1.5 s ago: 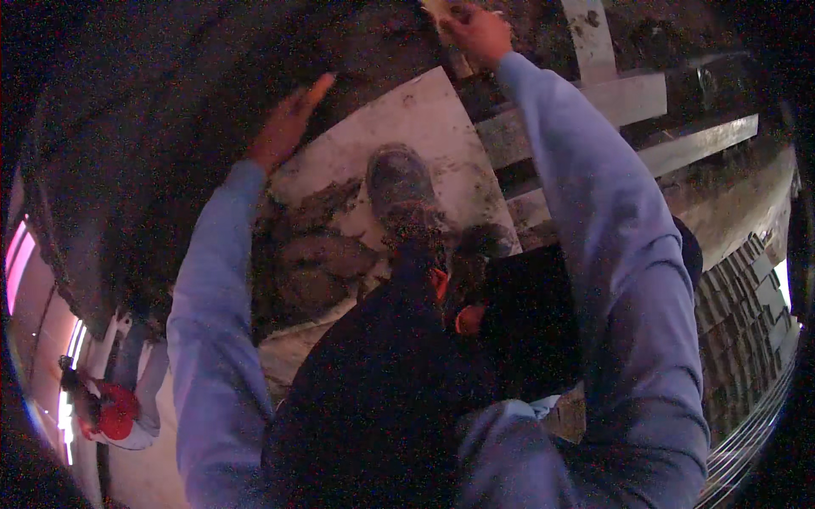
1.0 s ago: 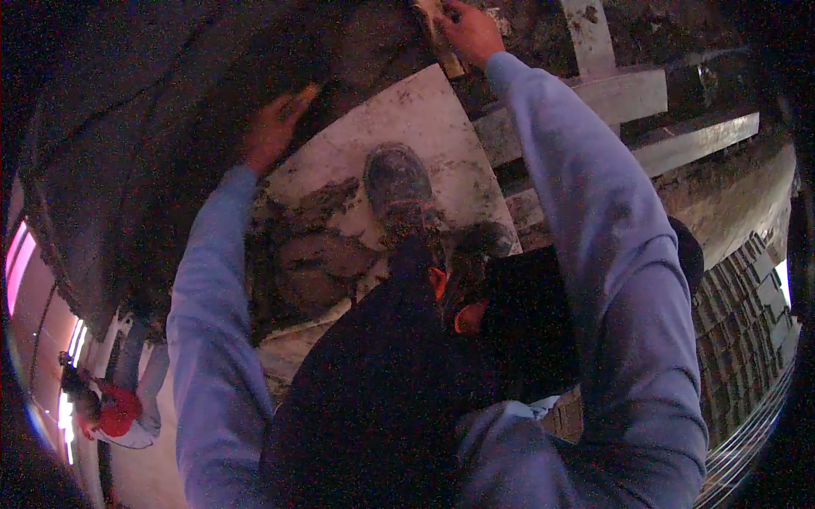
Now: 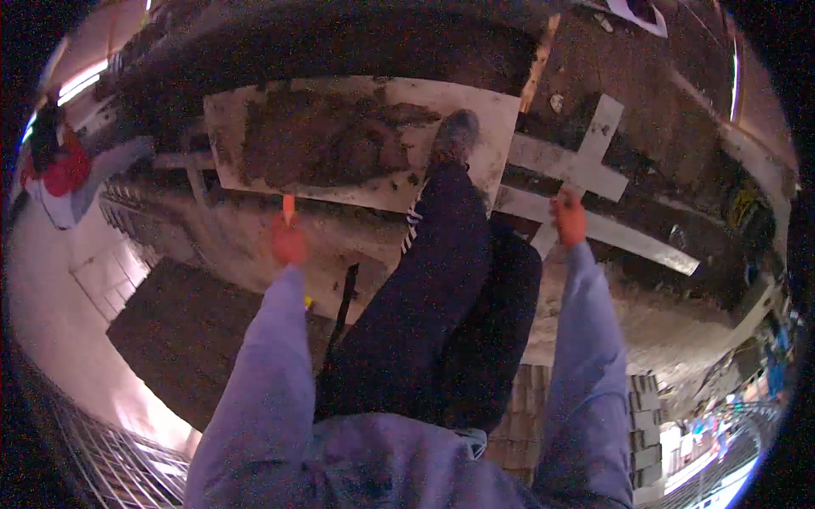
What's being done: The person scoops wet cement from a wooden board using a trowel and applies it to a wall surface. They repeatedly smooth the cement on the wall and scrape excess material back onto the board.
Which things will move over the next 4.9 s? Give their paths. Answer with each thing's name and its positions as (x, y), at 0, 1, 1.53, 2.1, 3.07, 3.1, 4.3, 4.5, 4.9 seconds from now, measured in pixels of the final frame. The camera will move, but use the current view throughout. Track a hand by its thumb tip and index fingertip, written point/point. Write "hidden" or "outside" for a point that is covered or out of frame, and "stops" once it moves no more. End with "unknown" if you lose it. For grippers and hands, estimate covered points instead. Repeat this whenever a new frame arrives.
trowel with wooden handle: (289, 197) (319, 181) (327, 175) (442, 262) (396, 191) (399, 192) (557, 136) (597, 70) outside
left hand: (297, 221)/(285, 218) (338, 210)/(321, 190) (343, 202)/(330, 176) (454, 257)/(458, 262) (418, 199)/(437, 206) (419, 198)/(438, 205) (563, 197)/(563, 222) (597, 117)/(606, 151) outside
right hand: (554, 197)/(560, 188) (590, 264)/(613, 236) (630, 276)/(639, 218) (645, 269)/(648, 212) (648, 285)/(648, 228) (645, 283)/(646, 227) (624, 309)/(639, 260) stops

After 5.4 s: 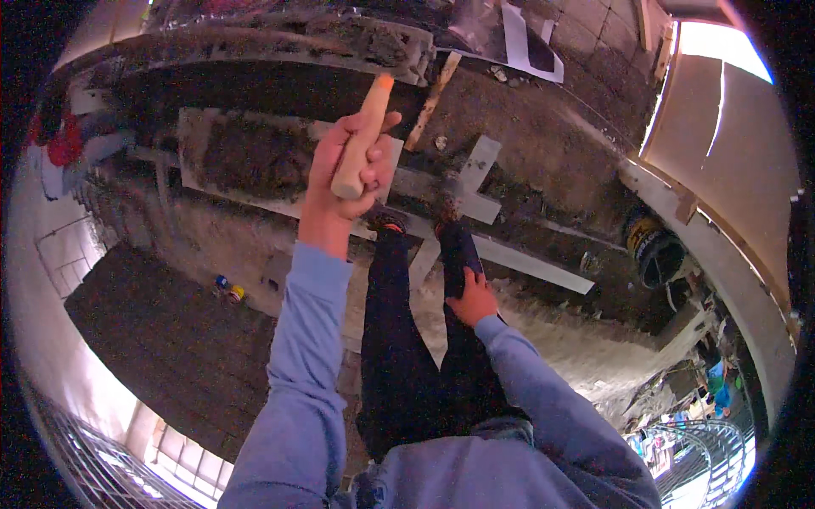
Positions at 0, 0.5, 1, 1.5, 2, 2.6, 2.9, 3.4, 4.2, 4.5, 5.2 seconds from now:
trowel with wooden handle: (385, 80) (387, 70) (373, 69) (351, 201) (292, 230) (279, 209) (296, 244) (302, 201) (294, 102) (315, 81) (333, 86)
left hand: (360, 114)/(398, 120) (372, 84)/(413, 81) (363, 72)/(391, 70) (353, 248)/(359, 247) (298, 233)/(314, 233) (289, 215)/(301, 217) (309, 256)/(321, 262) (304, 232)/(310, 240) (286, 119)/(287, 123) (302, 70)/(317, 71) (308, 83)/(320, 76)
right hand: (451, 300)/(471, 267) (453, 302)/(473, 267) (456, 300)/(475, 265) (447, 290)/(463, 255) (423, 283)/(443, 250) (424, 290)/(441, 252) (438, 297)/(459, 261) (454, 289)/(472, 262) (458, 287)/(477, 260) (462, 285)/(481, 260) (470, 282)/(488, 256)

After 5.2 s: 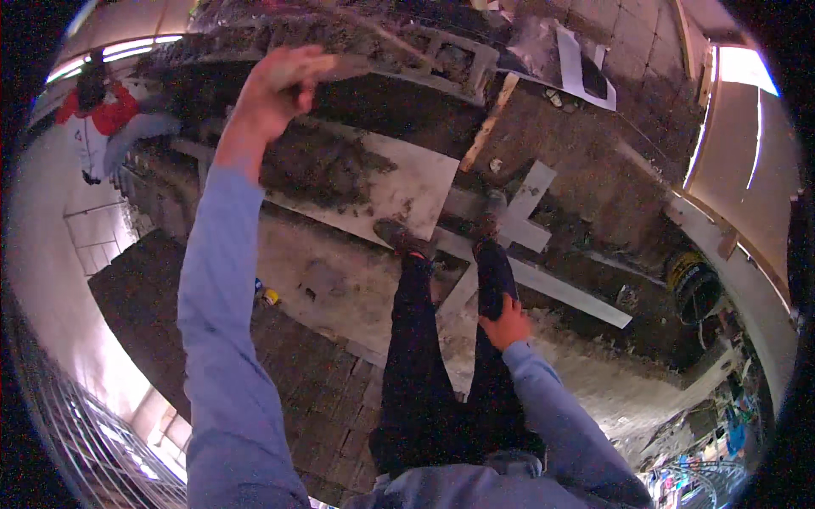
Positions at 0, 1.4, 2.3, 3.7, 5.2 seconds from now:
trowel with wooden handle: (329, 64) (334, 107) (346, 129) (357, 103) (347, 208)
left hand: (298, 58)/(314, 52) (366, 160)/(343, 133) (362, 202)/(338, 167) (370, 154)/(356, 131) (369, 213)/(378, 214)
right hand: (483, 320)/(508, 292) (483, 319)/(509, 293) (482, 316)/(505, 286) (482, 326)/(504, 297) (470, 295)/(480, 261)

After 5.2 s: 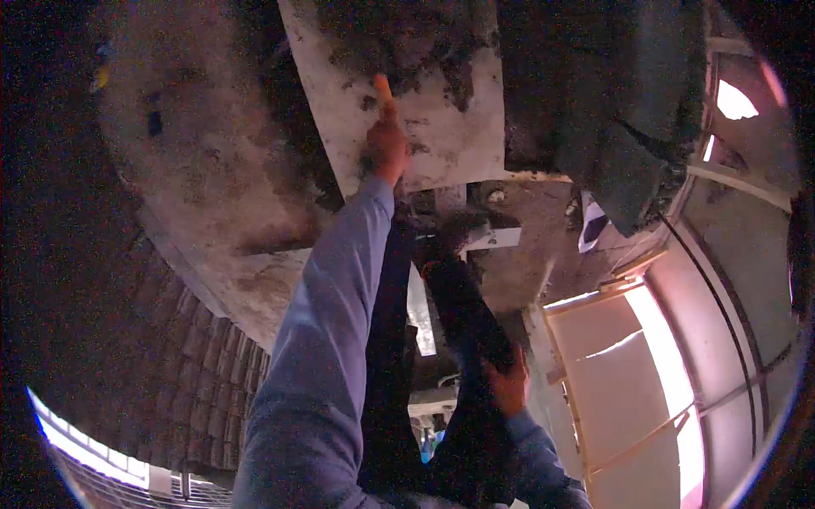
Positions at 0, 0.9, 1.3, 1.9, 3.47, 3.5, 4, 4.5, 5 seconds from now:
trowel with wooden handle: (379, 78) (455, 230) (568, 264) (674, 273) (692, 251) (693, 253) (682, 284) (669, 290) (666, 325)
left hand: (401, 120)/(401, 129) (439, 275)/(425, 305) (550, 289)/(533, 309) (691, 270)/(680, 268) (677, 272)/(674, 251) (677, 276)/(675, 254) (661, 323)/(656, 296) (656, 323)/(648, 300) (639, 360)/(649, 350)
right hand: (488, 363)/(512, 339) (538, 326)/(561, 307) (535, 319)/(554, 300) (524, 342)/(542, 325) (535, 347)/(552, 328) (536, 348)/(552, 329) (537, 347)/(553, 328) (537, 349)/(551, 328) (549, 341)/(561, 324)

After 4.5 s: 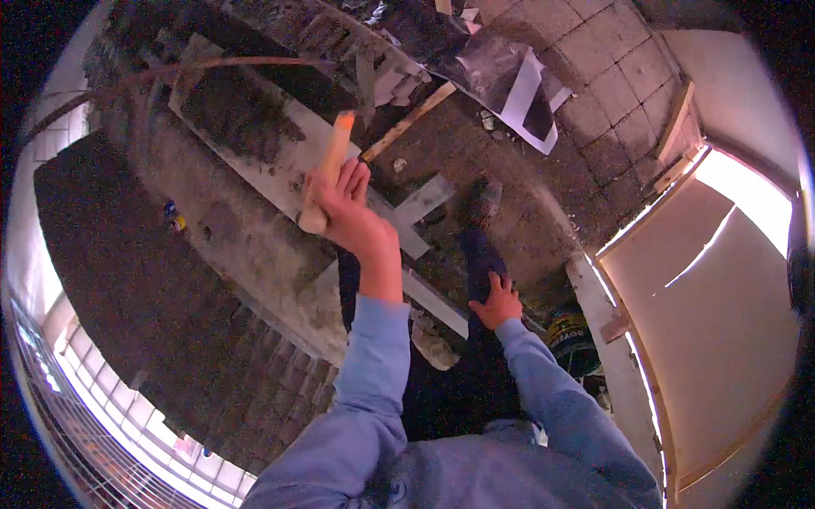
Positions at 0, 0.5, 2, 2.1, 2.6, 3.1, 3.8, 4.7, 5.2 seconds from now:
trowel with wooden handle: (346, 117) (335, 157) (315, 120) (314, 132) (326, 257) (271, 208) (259, 171) (246, 35) outside
left hand: (316, 175)/(320, 164) (333, 238)/(311, 214) (322, 180)/(299, 167) (351, 227)/(318, 204) (364, 353)/(351, 318) (285, 226)/(298, 231) (265, 175)/(282, 180) (258, 39)/(288, 44) outside
right hand: (474, 306)/(495, 273) (462, 288)/(478, 260) (479, 288)/(497, 266) (476, 271)/(483, 259) (339, 291)/(343, 292) (410, 229)/(419, 205) (426, 306)/(461, 254) (473, 235)/(494, 180) (489, 227)/(505, 172)

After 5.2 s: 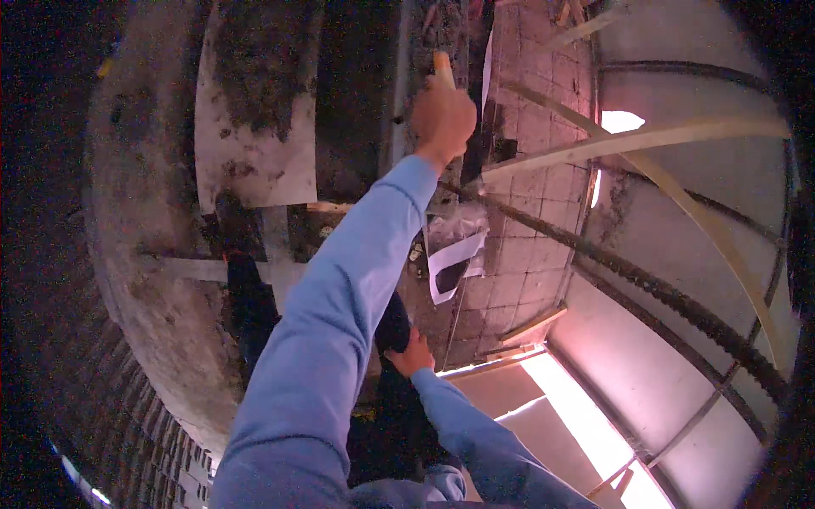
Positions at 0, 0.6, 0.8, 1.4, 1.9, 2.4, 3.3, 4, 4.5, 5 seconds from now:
trowel with wooden handle: (441, 57) (381, 71) (398, 78) (408, 52) (407, 105) (395, 145) (400, 81) (356, 109) (249, 178) (226, 92)
left hand: (460, 96)/(436, 85) (406, 110)/(385, 110) (420, 114)/(397, 116) (418, 93)/(392, 91) (424, 146)/(400, 144) (411, 194)/(384, 188) (399, 130)/(376, 120) (353, 156)/(333, 145) (247, 207)/(251, 223) (228, 104)/(234, 122)
right hand: (387, 353)/(416, 324) (382, 353)/(411, 324) (381, 353)/(409, 327) (378, 353)/(408, 328) (373, 350)/(405, 326) (370, 345)/(402, 318) (373, 350)/(405, 322) (372, 344)/(404, 318) (368, 339)/(397, 314) (330, 350)/(367, 327)

